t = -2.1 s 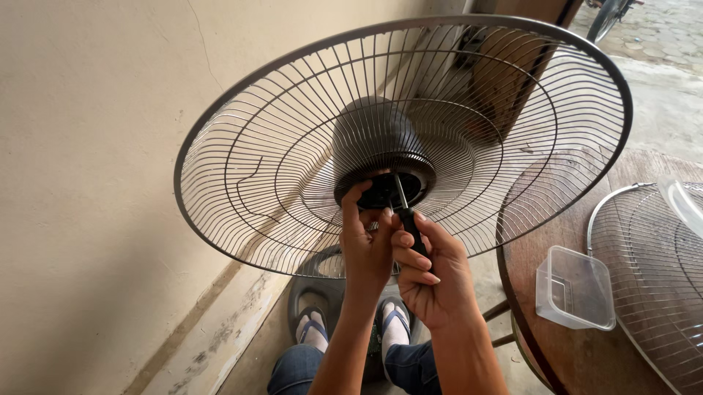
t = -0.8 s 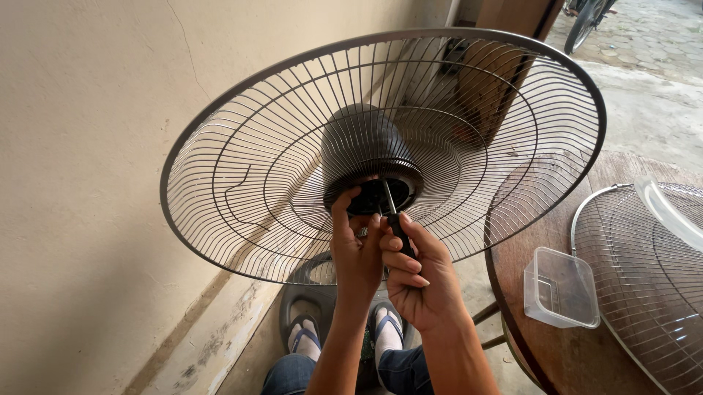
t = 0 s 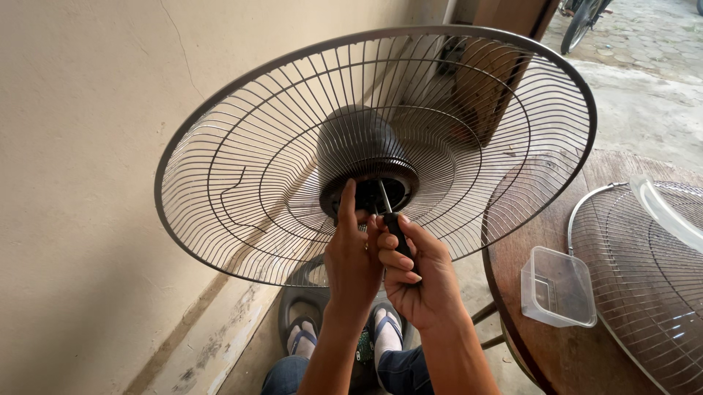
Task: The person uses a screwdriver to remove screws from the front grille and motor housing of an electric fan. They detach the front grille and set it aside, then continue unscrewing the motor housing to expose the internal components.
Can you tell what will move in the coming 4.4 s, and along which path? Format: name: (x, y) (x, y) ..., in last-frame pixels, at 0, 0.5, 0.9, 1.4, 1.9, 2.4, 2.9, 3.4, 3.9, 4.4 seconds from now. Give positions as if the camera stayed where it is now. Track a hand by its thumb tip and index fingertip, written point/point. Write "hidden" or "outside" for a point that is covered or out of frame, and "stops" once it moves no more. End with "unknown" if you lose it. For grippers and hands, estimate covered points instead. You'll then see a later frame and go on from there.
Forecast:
left hand: (377, 218)/(349, 187) (385, 218)/(355, 177) (387, 221)/(357, 178) (390, 224)/(358, 180) (395, 220)/(364, 181) (398, 226)/(365, 179) (391, 226)/(366, 186) (390, 230)/(367, 185) (389, 220)/(370, 184) (386, 219)/(368, 185)
right hand: (407, 217)/(380, 223) (410, 215)/(382, 220) (406, 216)/(383, 221) (407, 213)/(385, 222) (409, 212)/(386, 218) (409, 211)/(390, 219) (412, 212)/(396, 221) (398, 223)/(393, 214) (398, 221)/(405, 200) (402, 221)/(413, 210)

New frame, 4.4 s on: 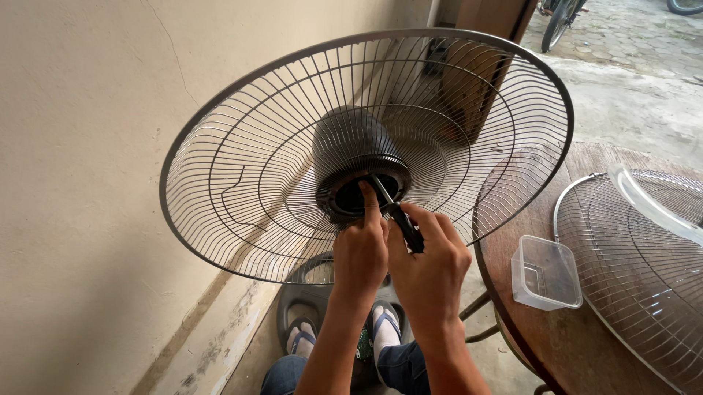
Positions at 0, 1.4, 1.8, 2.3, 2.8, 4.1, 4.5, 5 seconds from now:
black-handled screwdriver: (398, 214) (395, 214) (393, 214) (398, 217) (389, 219) (385, 224) stops
left hand: (381, 218)/(362, 185) (381, 222)/(360, 185) (379, 219)/(359, 186) (372, 207)/(384, 204) (375, 179)/(385, 193) (368, 184)/(388, 193) stops
right hand: (397, 217)/(407, 207) (397, 223)/(408, 212) (399, 223)/(413, 209) (395, 224)/(410, 211) (379, 239)/(392, 218) (409, 242)/(377, 246) stops

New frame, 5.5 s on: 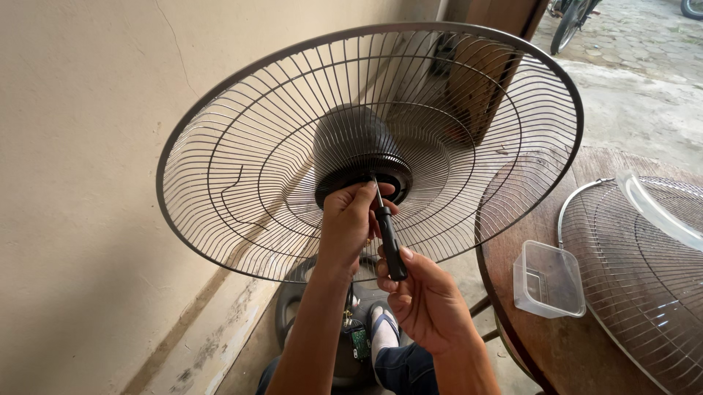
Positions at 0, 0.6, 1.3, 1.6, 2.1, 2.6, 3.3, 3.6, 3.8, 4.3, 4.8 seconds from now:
left hand: (370, 184)/(391, 192) (371, 183)/(390, 192) (370, 183)/(389, 191) (370, 183)/(389, 191) (367, 184)/(388, 190) (368, 182)/(387, 189) (372, 185)/(387, 190) (369, 184)/(387, 190) (369, 184)/(386, 190) (368, 172)/(377, 183) (366, 172)/(372, 180)
right hand: (410, 248)/(391, 260) (413, 249)/(377, 249) (411, 245)/(389, 260) (413, 248)/(374, 249) (410, 248)/(387, 256) (412, 253)/(378, 252) (414, 250)/(381, 257) (411, 250)/(389, 258) (413, 249)/(389, 259) (419, 247)/(391, 256) (413, 248)/(384, 250)

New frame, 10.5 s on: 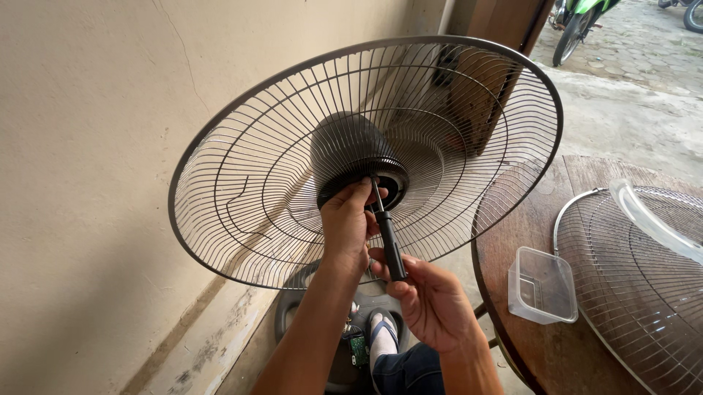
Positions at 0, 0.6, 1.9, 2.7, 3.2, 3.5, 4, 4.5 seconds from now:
black-handled screwdriver: (386, 228) (384, 230) (530, 155) (423, 225) (417, 241) (399, 262) (392, 252) (421, 329)
rear wire fan grille with black hub: (362, 176) (364, 180) (367, 185) (371, 193) stops
small metal screw: hidden hidden (378, 189) (382, 206) (386, 228) (397, 251) (397, 242) (435, 303)
left hand: (366, 182)/(375, 190) (365, 183)/(373, 189) (372, 187)/(376, 193) (372, 202)/(377, 210) (379, 231)/(386, 231) (390, 260)/(394, 254) (389, 243)/(393, 243) (426, 302)/(433, 303)
right hand: (413, 257)/(376, 254) (411, 253)/(379, 253) (480, 165)/(512, 131) (398, 231)/(395, 215) (415, 251)/(394, 249) (400, 273)/(384, 276) (395, 268)/(389, 263) (429, 315)/(427, 290)

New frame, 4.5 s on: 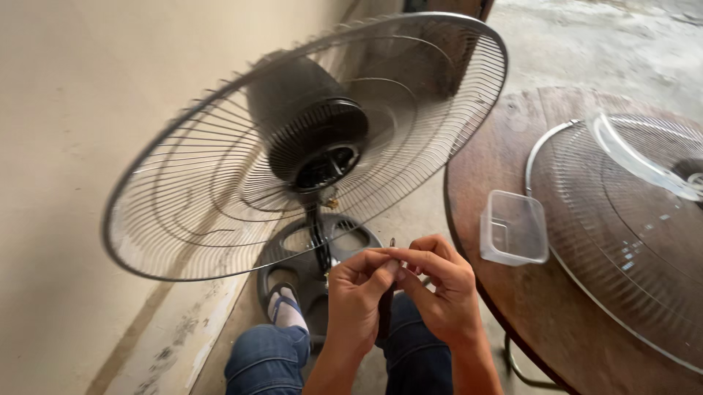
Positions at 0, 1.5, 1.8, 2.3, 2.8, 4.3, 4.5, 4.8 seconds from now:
black-handled screwdriver: (388, 291) (448, 311) (438, 311) (372, 295) (386, 289) (531, 306) (537, 306) (554, 310)
small metal screw: (400, 263) (506, 246) stops
left hand: (392, 263)/(399, 262) (446, 279)/(457, 285) (434, 279)/(445, 281) (359, 275)/(374, 275) (380, 295)/(383, 274) (569, 356)/(535, 311) (568, 361)/(532, 310) (543, 362)/(518, 308)
right hand: (396, 276)/(391, 250) (534, 253)/(526, 242) (549, 271)/(546, 262) (374, 307)/(380, 285) (394, 298)/(387, 286) (536, 320)/(564, 308) (539, 321)/(572, 304) (540, 316)/(572, 305)

